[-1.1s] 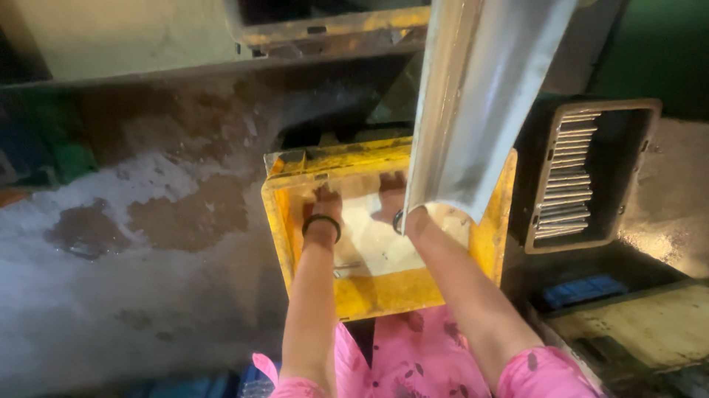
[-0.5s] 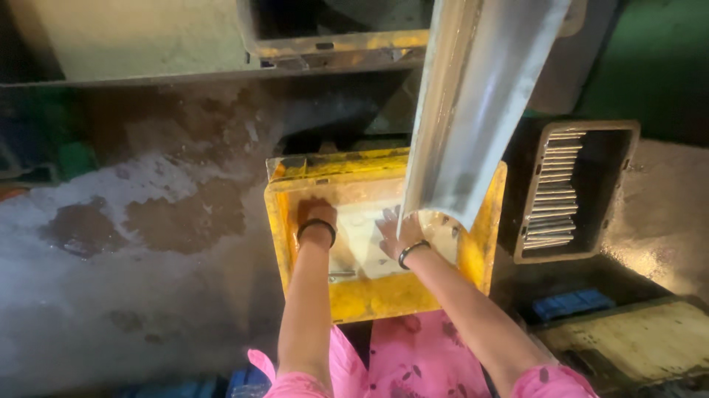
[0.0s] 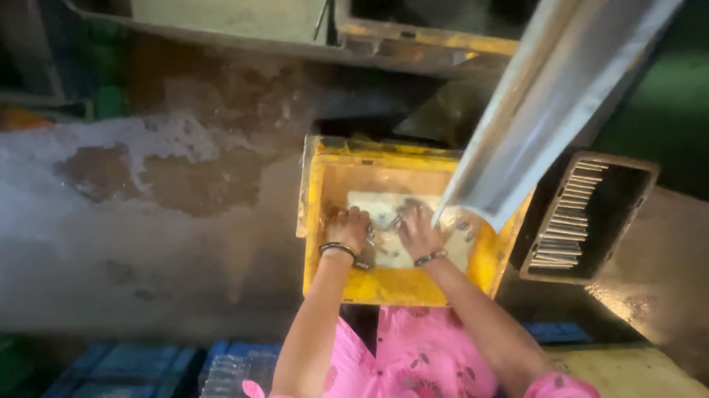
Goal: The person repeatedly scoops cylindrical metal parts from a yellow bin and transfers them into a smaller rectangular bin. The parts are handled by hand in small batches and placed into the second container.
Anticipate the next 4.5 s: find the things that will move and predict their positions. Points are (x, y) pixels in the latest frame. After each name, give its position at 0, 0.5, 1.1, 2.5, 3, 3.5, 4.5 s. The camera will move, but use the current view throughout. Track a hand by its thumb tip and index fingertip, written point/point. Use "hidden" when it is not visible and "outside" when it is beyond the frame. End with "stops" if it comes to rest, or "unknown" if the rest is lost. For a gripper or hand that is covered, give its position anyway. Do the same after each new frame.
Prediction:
bunch of shiny metal tubes: (367, 234) (350, 249) (348, 275) (356, 268) (351, 269) (351, 269) (348, 253)
bunch of shiny metal tubes: hidden hidden hidden hidden hidden (391, 219) (417, 249)
left hand: (364, 229)/(364, 218) (358, 243)/(350, 233) (354, 266)/(342, 258) (359, 265)/(346, 257) (353, 268)/(342, 258) (353, 269)/(341, 255) (353, 260)/(337, 243)
right hand: (406, 224)/(402, 209) (349, 251)/(351, 231) (345, 233)/(353, 207) (355, 245)/(342, 241) (355, 236)/(349, 221) (369, 240)/(373, 239) (402, 258)/(408, 224)

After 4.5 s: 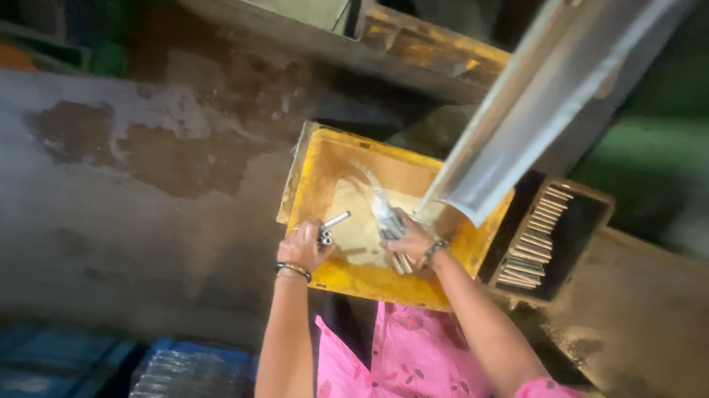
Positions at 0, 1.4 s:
bunch of shiny metal tubes: (327, 232) (393, 234)
left hand: (330, 241)/(317, 221) (396, 207)/(384, 198)
right hand: (379, 243)/(387, 213) (401, 215)/(421, 202)

